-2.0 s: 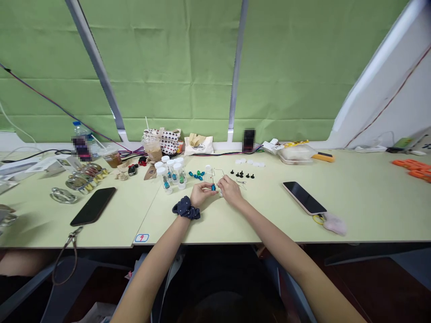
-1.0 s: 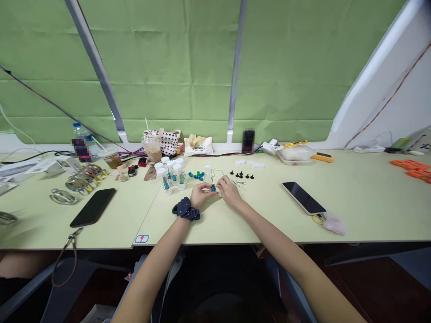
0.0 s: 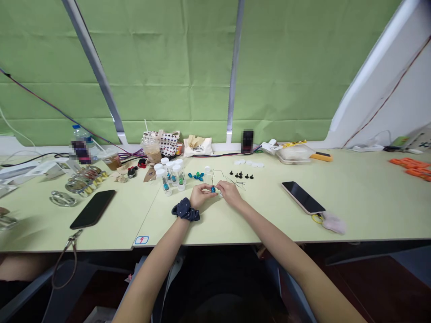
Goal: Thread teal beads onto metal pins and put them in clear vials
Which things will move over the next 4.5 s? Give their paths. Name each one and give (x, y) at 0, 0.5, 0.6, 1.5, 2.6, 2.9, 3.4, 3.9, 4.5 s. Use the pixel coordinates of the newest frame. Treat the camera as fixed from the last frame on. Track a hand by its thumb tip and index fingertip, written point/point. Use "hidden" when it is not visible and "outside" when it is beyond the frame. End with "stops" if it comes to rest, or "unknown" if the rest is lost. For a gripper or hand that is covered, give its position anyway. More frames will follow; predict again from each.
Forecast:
metal pin with teal beads: (213, 189) (211, 187) (212, 188) (211, 187) (208, 184) stops
small black round base: (237, 176) (237, 176) (237, 176) (237, 176) (237, 176) (237, 176) (237, 175) (220, 179) (210, 185)
left hand: (217, 195)/(214, 189) (215, 193)/(213, 186) (215, 194)/(212, 187) (215, 193)/(212, 187) (211, 189)/(209, 183) (209, 188)/(207, 183) (209, 187)/(208, 182) (207, 188)/(206, 183) (207, 187)/(205, 184)
right hand: (217, 185)/(217, 190) (218, 186)/(217, 187) (219, 186)/(217, 188) (219, 184)/(219, 184) (231, 184)/(232, 183) (232, 189)/(233, 188) (238, 175)/(239, 173) (220, 174)/(220, 175) (211, 186)/(208, 186)

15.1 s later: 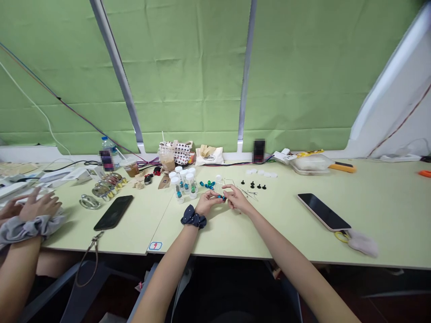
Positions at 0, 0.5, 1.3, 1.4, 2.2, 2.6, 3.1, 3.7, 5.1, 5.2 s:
metal pin with teal beads: (220, 196) (220, 197) (220, 196) (220, 197) (220, 195) (221, 194) (220, 194) (225, 196) (238, 191) (240, 191)
small black round base: (224, 199) (225, 199) (224, 198) (224, 198) hidden hidden hidden (224, 198) (236, 193) (240, 193)
left hand: (222, 201)/(218, 197) (222, 200)/(218, 196) (222, 200)/(218, 196) (222, 200)/(218, 197) (225, 204)/(223, 201) (220, 198)/(219, 194) (221, 196)/(220, 193) (223, 197)/(223, 192) (220, 194)/(218, 184) (221, 194)/(216, 182)
right hand: (224, 193)/(222, 189) (223, 194)/(222, 188) (224, 193)/(223, 189) (223, 194)/(223, 188) (220, 195)/(217, 193) (223, 192)/(224, 186) (222, 195)/(223, 185) (228, 187)/(226, 191) (247, 177)/(242, 182) (249, 174)/(242, 179)

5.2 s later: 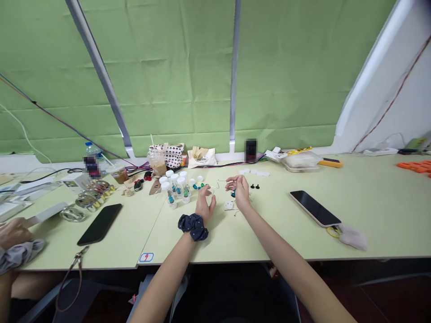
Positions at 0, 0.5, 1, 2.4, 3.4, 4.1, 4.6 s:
metal pin with teal beads: (233, 193) (211, 186) (211, 197) (207, 199) stops
small black round base: (233, 196) (211, 190) (210, 200) hidden hidden hidden hidden
white vial cap: hidden hidden hidden hidden (233, 168) (212, 184) (212, 183)
left hand: (214, 197)/(208, 185) (216, 199)/(214, 193) (216, 199)/(212, 187) (210, 198)/(209, 184) (210, 196)/(205, 186) (214, 199)/(211, 195) (213, 199)/(211, 196)
right hand: (241, 175)/(235, 180) (220, 165)/(211, 178) (218, 176)/(209, 190) (252, 176)/(248, 173) (230, 171)/(229, 168) (213, 187)/(213, 185) (213, 185)/(212, 184)

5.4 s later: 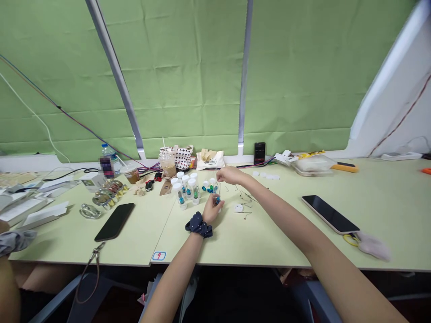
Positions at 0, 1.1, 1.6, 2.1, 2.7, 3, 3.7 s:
white vial cap: (219, 179) (211, 185) (211, 186) (212, 188) (213, 189) (214, 190) hidden
right hand: (220, 181)/(218, 182) (208, 183)/(211, 184) (208, 183)/(212, 185) (211, 191)/(212, 191) (206, 181)/(207, 198) (208, 172)/(204, 196) (205, 178)/(202, 192)

